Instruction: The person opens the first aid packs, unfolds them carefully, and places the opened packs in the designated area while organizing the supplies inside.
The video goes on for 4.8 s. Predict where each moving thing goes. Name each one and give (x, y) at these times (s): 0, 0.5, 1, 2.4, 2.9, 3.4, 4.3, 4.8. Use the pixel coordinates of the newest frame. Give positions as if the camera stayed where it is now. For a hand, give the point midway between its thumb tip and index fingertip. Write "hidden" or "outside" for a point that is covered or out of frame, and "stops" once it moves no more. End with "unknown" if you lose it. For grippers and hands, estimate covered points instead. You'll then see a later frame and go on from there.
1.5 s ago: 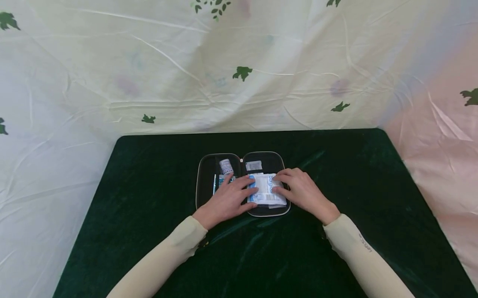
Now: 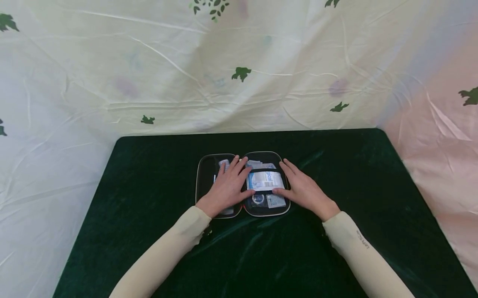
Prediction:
left hand: (254, 180) (252, 177) (253, 175) (230, 168) (204, 171) (199, 177) (204, 180) (209, 174)

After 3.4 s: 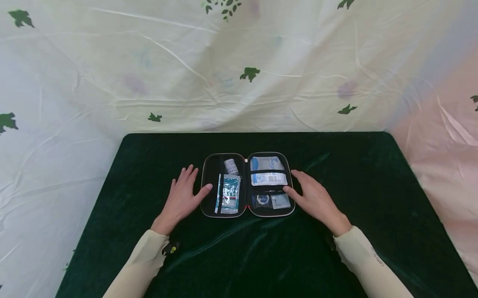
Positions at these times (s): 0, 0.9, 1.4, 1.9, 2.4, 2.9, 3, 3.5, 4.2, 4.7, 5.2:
red first aid case: (248, 185) (248, 185) (252, 183) (261, 182) (268, 181) (268, 183) stops
left hand: (205, 176) (209, 179) (215, 173) (238, 171) (267, 176) (286, 188) (288, 190) (294, 198) (284, 202) (254, 196) (251, 198)
right hand: (289, 179) (287, 181) (290, 179) (296, 176) (300, 175) (303, 174) (303, 174) (303, 175) (303, 167) (292, 157) (284, 158)

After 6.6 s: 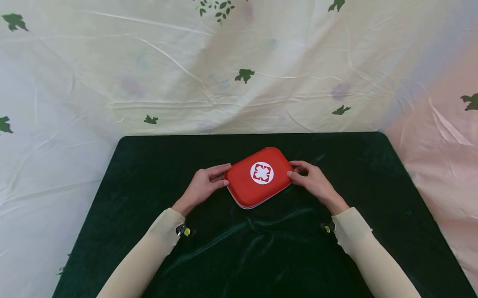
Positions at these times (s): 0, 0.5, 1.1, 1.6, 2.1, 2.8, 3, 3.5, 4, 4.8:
left hand: (231, 174) (229, 171) (230, 168) (233, 168) (243, 179) (249, 192) stops
right hand: (290, 168) (290, 177) (289, 183) (287, 186) (288, 185) (289, 173) (286, 162) (276, 160) (278, 162) (279, 163)

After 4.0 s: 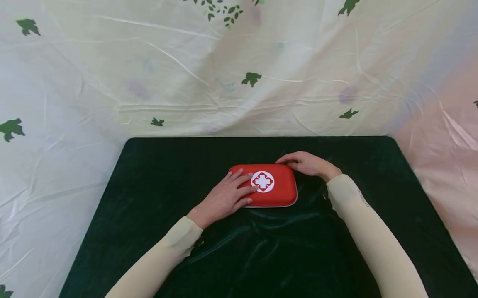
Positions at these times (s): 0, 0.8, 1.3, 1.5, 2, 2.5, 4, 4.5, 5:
right hand: (284, 165) (285, 166) (287, 166) (289, 167) (295, 170) (300, 177) (303, 193) (304, 199) (303, 203)

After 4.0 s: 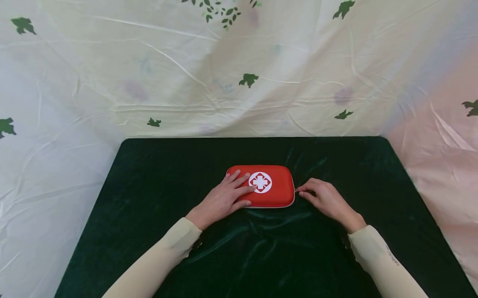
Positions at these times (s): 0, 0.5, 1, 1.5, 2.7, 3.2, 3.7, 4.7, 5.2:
left hand: (254, 197) (254, 197) (255, 196) (255, 196) (255, 196) (247, 195) (246, 197) (247, 197) (243, 192)
right hand: (299, 193) (300, 199) (300, 202) (299, 206) (291, 214) (293, 210) (283, 216) (266, 209) (272, 197)

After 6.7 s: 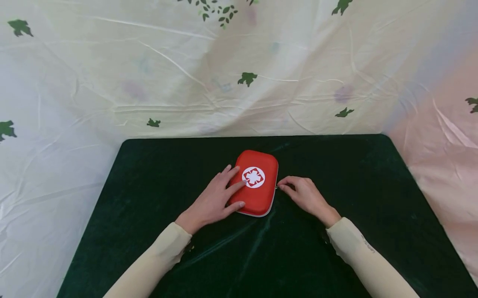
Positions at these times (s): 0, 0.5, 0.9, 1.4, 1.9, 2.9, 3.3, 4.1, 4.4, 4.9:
red first aid case: (253, 182) (254, 182) (253, 182) (252, 182) (252, 182) (253, 183) (254, 181) (263, 178) stops
left hand: (246, 194) (255, 193) (254, 193) (253, 193) (253, 193) (253, 193) (255, 193) (263, 198) (264, 194) (263, 186)
right hand: (280, 187) (280, 189) (279, 190) (278, 194) (277, 201) (275, 208) (283, 198) (297, 180) (296, 178) (298, 183)

